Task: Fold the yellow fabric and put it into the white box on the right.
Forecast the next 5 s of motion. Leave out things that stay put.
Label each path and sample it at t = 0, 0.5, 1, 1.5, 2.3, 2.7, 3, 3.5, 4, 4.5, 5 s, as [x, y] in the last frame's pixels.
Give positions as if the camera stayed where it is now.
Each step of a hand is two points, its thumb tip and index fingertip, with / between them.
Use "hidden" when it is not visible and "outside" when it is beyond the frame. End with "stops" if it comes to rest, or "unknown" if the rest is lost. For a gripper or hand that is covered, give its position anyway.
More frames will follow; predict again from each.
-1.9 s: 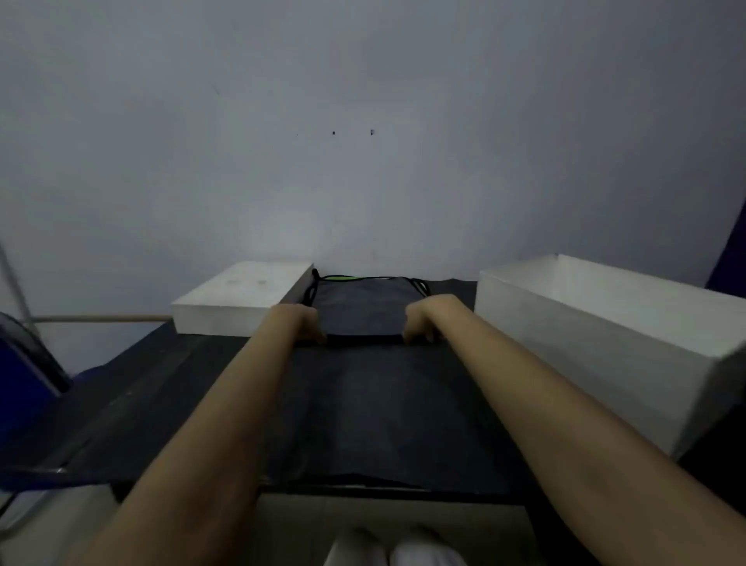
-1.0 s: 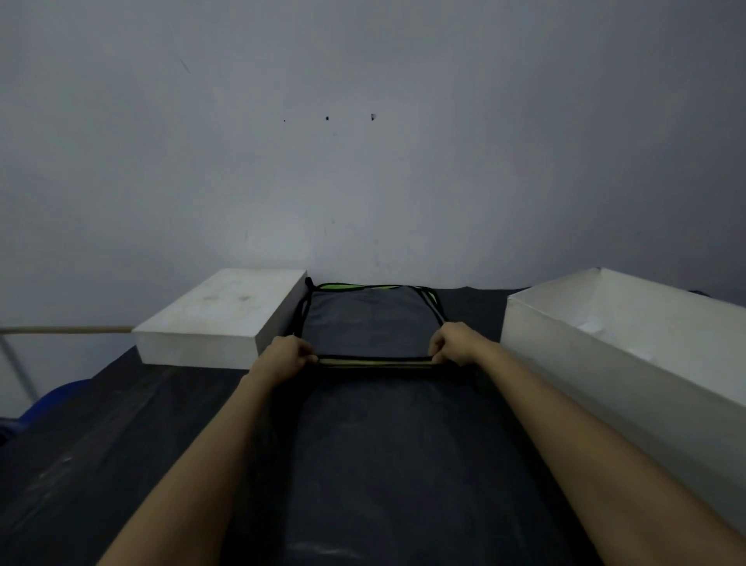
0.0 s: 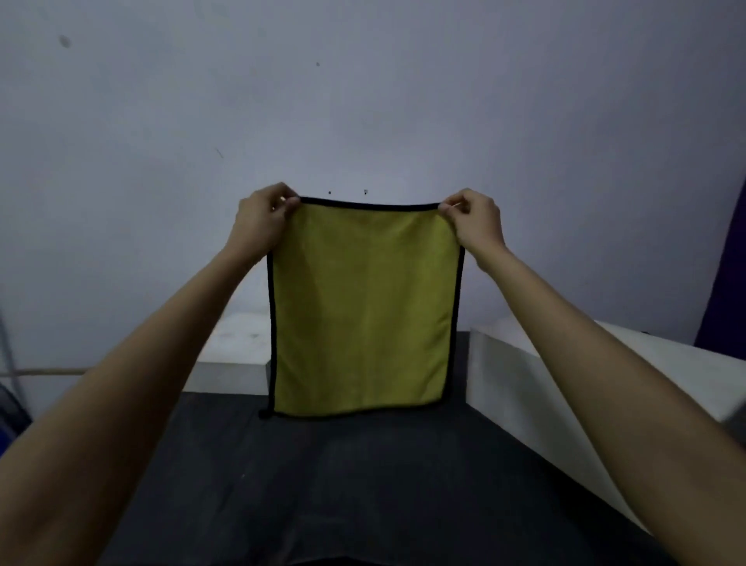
yellow and gray cloth with black trim: [364, 307] [363, 509] [360, 475] [362, 471] [366, 468] [342, 478] [340, 482] [342, 480] [320, 471] stops
left hand: [295, 195]/[299, 200] [274, 558]/outside [287, 426]/[288, 431] [308, 412]/[284, 391] [363, 450]/[357, 441] [364, 417]/[362, 433] [364, 439]/[350, 420] [364, 434]/[364, 426] [337, 399]/[336, 427] [331, 432]/[316, 442] [335, 428]/[310, 422]
right hand: [440, 204]/[439, 208] [487, 536]/[483, 540] [423, 419]/[419, 419] [411, 414]/[422, 390] [435, 469]/[455, 480] [382, 488]/[364, 475] [372, 504]/[359, 477] [388, 476]/[417, 476] [346, 486]/[327, 449] [337, 528]/[321, 474] [335, 470]/[362, 458]

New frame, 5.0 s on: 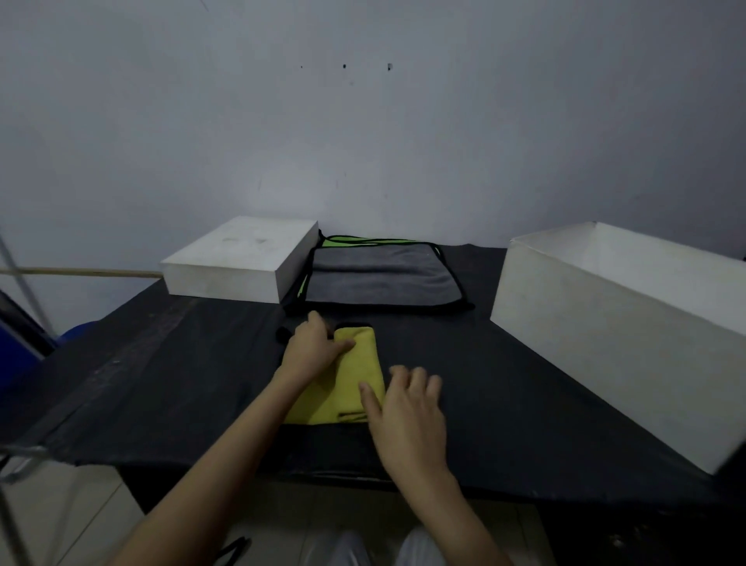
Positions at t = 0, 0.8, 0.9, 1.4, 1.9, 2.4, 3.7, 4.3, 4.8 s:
yellow and gray cloth with black trim: [342, 380] [373, 371] [382, 367] [382, 362] [375, 375] [375, 374] [397, 386] [479, 325] [619, 238]
left hand: [353, 338]/[327, 330] [352, 333]/[349, 305] [354, 334]/[355, 305] [342, 351]/[347, 329] [320, 372]/[333, 351] [321, 366]/[347, 346] [366, 373]/[367, 374] [424, 308]/[424, 321] [595, 229]/[574, 221]
right hand: [358, 380]/[384, 369] [404, 366]/[405, 353] [412, 358]/[408, 342] [416, 371]/[398, 342] [430, 396]/[388, 362] [430, 393]/[387, 361] [429, 371]/[422, 374] [515, 289]/[508, 300] [663, 234]/[654, 228]

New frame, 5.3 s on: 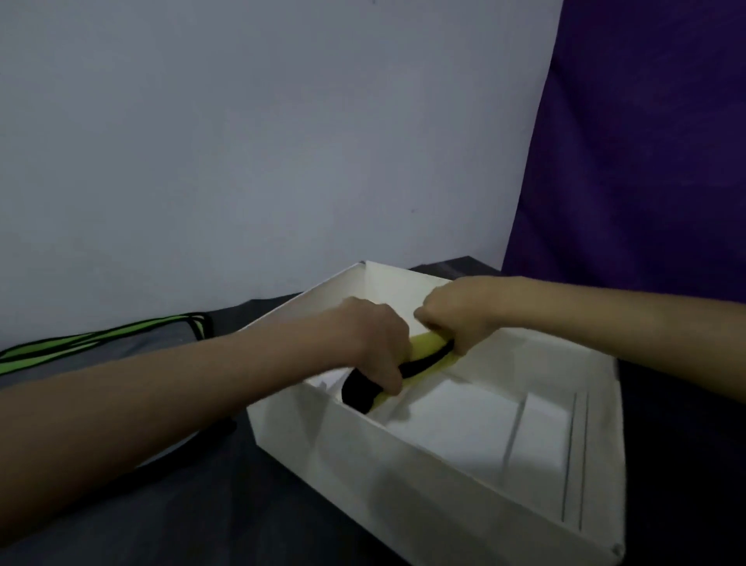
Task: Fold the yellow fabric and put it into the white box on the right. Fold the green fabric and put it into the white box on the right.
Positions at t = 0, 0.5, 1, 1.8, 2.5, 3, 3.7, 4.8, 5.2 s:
yellow and gray cloth with black trim: [410, 359] [443, 407] [440, 392] [438, 399] hidden hidden hidden hidden hidden
green and gray cloth with black trim: [99, 356] [99, 356] [99, 356] [99, 356] [102, 380] outside outside outside [151, 553]
left hand: [400, 377]/[377, 355] [445, 453]/[412, 427] [429, 436]/[447, 412] outside outside unknown
right hand: [449, 349]/[434, 327] [462, 394]/[455, 376] [491, 386]/[467, 396] [146, 426]/[160, 417] [161, 355]/[168, 347] outside [194, 518]/[196, 498] outside/[43, 555] [185, 504]/[211, 463]

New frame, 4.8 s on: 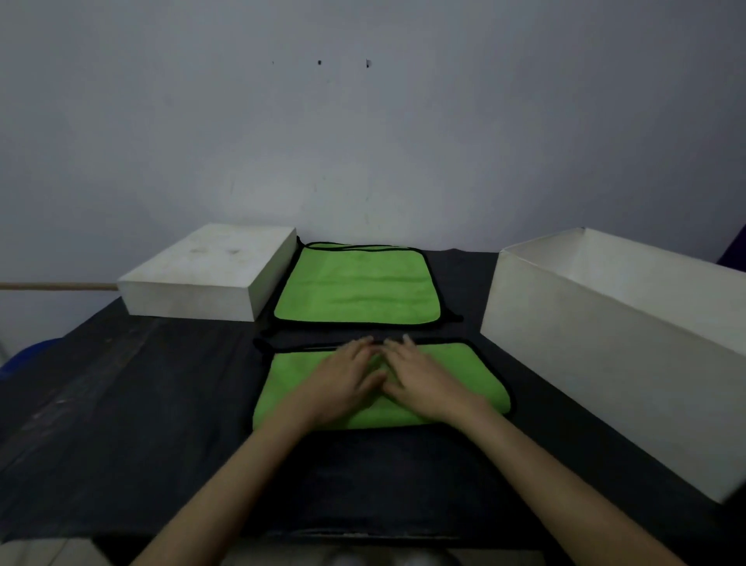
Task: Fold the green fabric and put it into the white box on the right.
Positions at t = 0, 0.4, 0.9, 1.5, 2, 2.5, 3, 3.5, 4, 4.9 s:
green and gray cloth with black trim: [380, 391] [379, 385] [378, 384] [381, 380] [382, 379] [364, 386] [348, 383] [348, 379] [336, 373] [352, 379]
left hand: [382, 369]/[377, 340] [297, 351]/[281, 343] [273, 335]/[272, 330] [390, 382]/[377, 350] [383, 366]/[373, 334] [388, 335]/[390, 352] [395, 365]/[417, 335] [401, 364]/[389, 334] [349, 341]/[352, 352] [380, 356]/[357, 342]
right hand: [374, 377]/[378, 339] [441, 346]/[449, 334] [447, 330]/[450, 328] [391, 380]/[391, 345] [471, 389]/[514, 386] [411, 405]/[403, 388] [409, 437]/[398, 387] [423, 399]/[445, 396] [365, 426]/[340, 370] [391, 421]/[368, 366]

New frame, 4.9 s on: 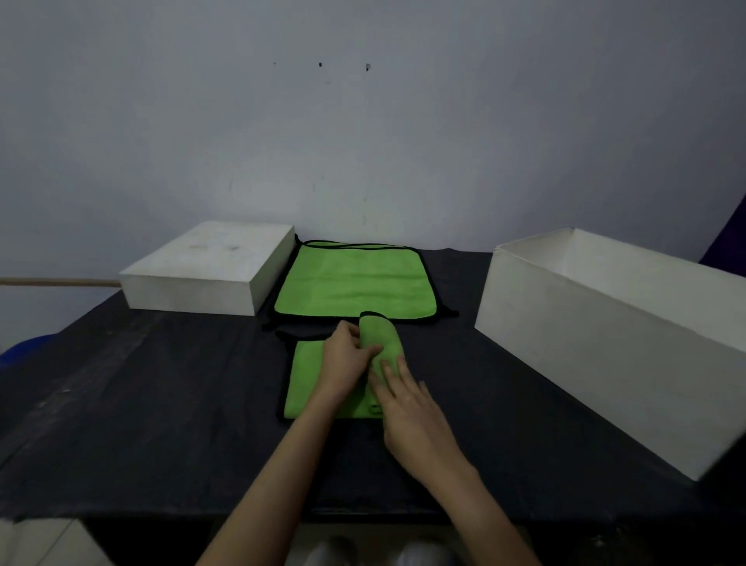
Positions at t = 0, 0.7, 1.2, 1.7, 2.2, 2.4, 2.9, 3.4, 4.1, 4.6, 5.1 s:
green and gray cloth with black trim: [350, 373] [356, 377] [319, 368] [318, 372] [320, 378] [316, 373] [322, 328] [382, 347] [638, 241] [674, 329] [676, 360]
left hand: [379, 348]/[356, 336] [369, 344]/[366, 334] [325, 315]/[314, 342] [300, 351]/[293, 351] [316, 361]/[307, 345] [313, 358]/[304, 347] [318, 311]/[328, 319] [366, 315]/[374, 294] [614, 208]/[601, 199] [644, 339]/[656, 321] [638, 361]/[654, 368]
right hand: [390, 409]/[368, 357] [390, 388]/[411, 384] [332, 385]/[325, 343] [305, 423]/[298, 378] [322, 370]/[346, 382] [316, 371]/[339, 365] [302, 375]/[294, 340] [405, 357]/[397, 349] [656, 271]/[652, 265] [689, 330]/[662, 316] [713, 338]/[677, 347]

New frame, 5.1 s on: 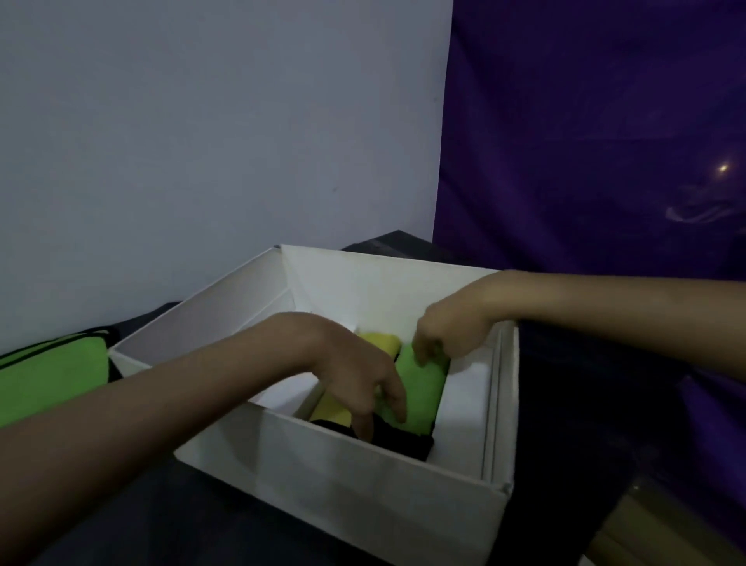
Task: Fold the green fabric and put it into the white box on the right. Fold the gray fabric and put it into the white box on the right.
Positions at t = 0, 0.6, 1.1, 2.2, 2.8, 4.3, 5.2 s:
green and gray cloth with black trim: [49, 379] [49, 379] [49, 379] hidden hidden outside outside
left hand: [375, 429]/[402, 409] [361, 367]/[384, 333] outside unknown
right hand: [443, 339]/[422, 353] [426, 315]/[375, 329] [7, 463]/[29, 439] outside outside outside/[134, 554] outside

